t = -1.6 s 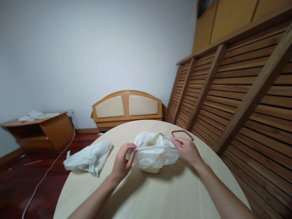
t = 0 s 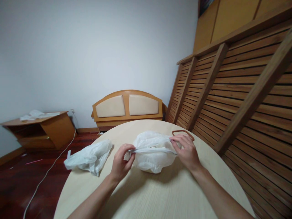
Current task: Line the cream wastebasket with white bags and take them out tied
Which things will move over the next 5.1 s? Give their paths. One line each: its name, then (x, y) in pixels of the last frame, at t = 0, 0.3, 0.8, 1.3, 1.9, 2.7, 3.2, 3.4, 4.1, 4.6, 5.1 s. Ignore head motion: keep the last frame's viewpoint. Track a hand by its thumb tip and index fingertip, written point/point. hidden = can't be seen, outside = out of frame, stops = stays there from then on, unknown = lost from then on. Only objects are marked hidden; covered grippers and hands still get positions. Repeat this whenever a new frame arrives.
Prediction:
white plastic bag: (153, 152) (153, 152) (149, 152) (146, 149) (147, 150) (147, 150) (148, 150) (147, 150) (148, 153) (158, 154) (167, 152)
left hand: (133, 152)/(135, 151) (132, 152)/(136, 152) (145, 166)/(146, 167) (145, 165)/(145, 168) (142, 160)/(143, 162) (144, 164)/(146, 165) (143, 160)/(144, 160) (144, 162)/(144, 164) (143, 160)/(145, 161) (139, 155)/(132, 141) (152, 171)/(135, 141)
right hand: (171, 140)/(169, 140) (171, 142)/(169, 142) (160, 157)/(157, 158) (150, 169)/(146, 166) (157, 159)/(150, 157) (151, 164)/(148, 161) (152, 163)/(148, 161) (150, 165)/(146, 163) (152, 163)/(151, 162) (171, 142)/(170, 142) (182, 134)/(181, 133)

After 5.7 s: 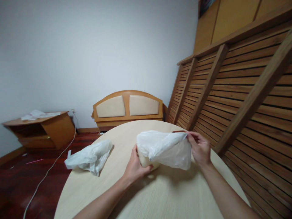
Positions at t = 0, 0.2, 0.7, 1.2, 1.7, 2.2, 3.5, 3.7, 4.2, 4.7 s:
white plastic bag: (165, 148) (164, 146) (168, 141) (172, 142) (165, 149) (171, 155) (165, 144) (170, 145) (170, 153) (159, 161)
cream wastebasket: (142, 154) (139, 151) (135, 144) (137, 144) (140, 147) (144, 151) (137, 146) (137, 145) (133, 139) (132, 139)
right hand: (187, 134)/(185, 133) (189, 134)/(188, 133) (201, 129)/(199, 128) (205, 129)/(202, 129) (168, 146)/(172, 130) (159, 168)/(161, 139) (179, 139)/(179, 134) (182, 138)/(182, 133) (174, 144)/(170, 138) (163, 155)/(157, 147)

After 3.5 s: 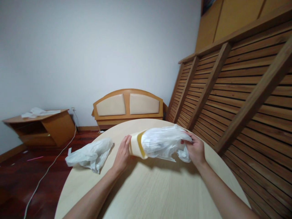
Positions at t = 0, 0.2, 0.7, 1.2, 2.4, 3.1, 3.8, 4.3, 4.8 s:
white plastic bag: (166, 143) (171, 144) (171, 152) (160, 160) (153, 162) (161, 164) (155, 165) (150, 161) (149, 160)
cream wastebasket: (137, 145) (137, 143) (133, 137) (133, 138) (134, 134) stops
left hand: (133, 153)/(131, 137) (131, 152)/(127, 136) (135, 149)/(124, 134) (134, 149)/(120, 135) (143, 163)/(144, 152) (152, 178)/(154, 173) (148, 174)/(152, 159) (146, 170)/(145, 164) (151, 167)/(149, 156)
right hand: (180, 138)/(180, 133) (183, 137)/(183, 132) (175, 144)/(171, 138) (164, 154)/(158, 146) (173, 156)/(161, 146) (161, 181)/(151, 157) (160, 174)/(149, 164) (175, 160)/(165, 159) (189, 158)/(174, 150)

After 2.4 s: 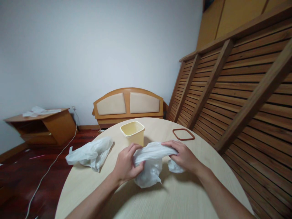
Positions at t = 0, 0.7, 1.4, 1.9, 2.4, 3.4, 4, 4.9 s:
white plastic bag: (153, 161) (161, 163) (155, 164) (150, 160) (149, 159) (148, 162) (140, 159) (141, 156)
left hand: (142, 162)/(144, 151) (152, 177)/(153, 172) (148, 173)/(151, 158) (146, 169)/(145, 163) (150, 166)/(149, 155) (148, 166)/(150, 166) (152, 174)/(156, 158) (147, 156)/(151, 155)
right hand: (173, 155)/(161, 146) (160, 180)/(151, 156) (159, 173)/(149, 163) (175, 159)/(165, 158) (189, 157)/(174, 149) (162, 171)/(157, 163) (157, 167)/(156, 161) (155, 159)/(151, 156)

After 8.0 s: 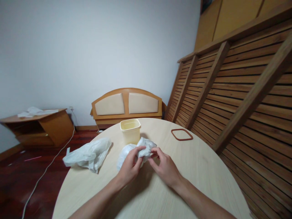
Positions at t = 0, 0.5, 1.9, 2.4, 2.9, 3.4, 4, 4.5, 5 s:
white plastic bag: (138, 153) (139, 153) (142, 159) (141, 160) (143, 162) (142, 160) (142, 162) (142, 162) (144, 159)
left hand: (142, 156)/(145, 148) (144, 154)/(144, 156) (139, 153)/(137, 143) (143, 161)/(152, 155) (146, 160)/(151, 161) (145, 162)/(149, 155) (148, 158)/(148, 155) (146, 154)/(144, 153) (148, 165)/(147, 151)
right hand: (149, 158)/(149, 154) (149, 163)/(147, 156) (152, 163)/(146, 155) (148, 168)/(145, 169) (156, 161)/(147, 159) (155, 160)/(149, 156) (155, 158)/(154, 158) (149, 159)/(149, 156) (151, 155)/(150, 154)

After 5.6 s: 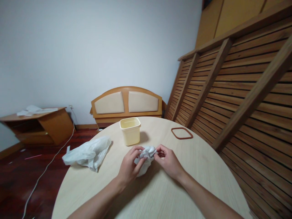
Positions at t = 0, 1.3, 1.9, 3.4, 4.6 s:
left hand: (145, 157)/(145, 158) (147, 155)/(148, 156) (148, 158)/(146, 150) (152, 163)/(153, 158) (144, 156)/(141, 146)
right hand: (153, 155)/(154, 156) (150, 159)/(145, 152) (149, 161)/(145, 157) (154, 156)/(151, 154) (151, 168)/(150, 152)

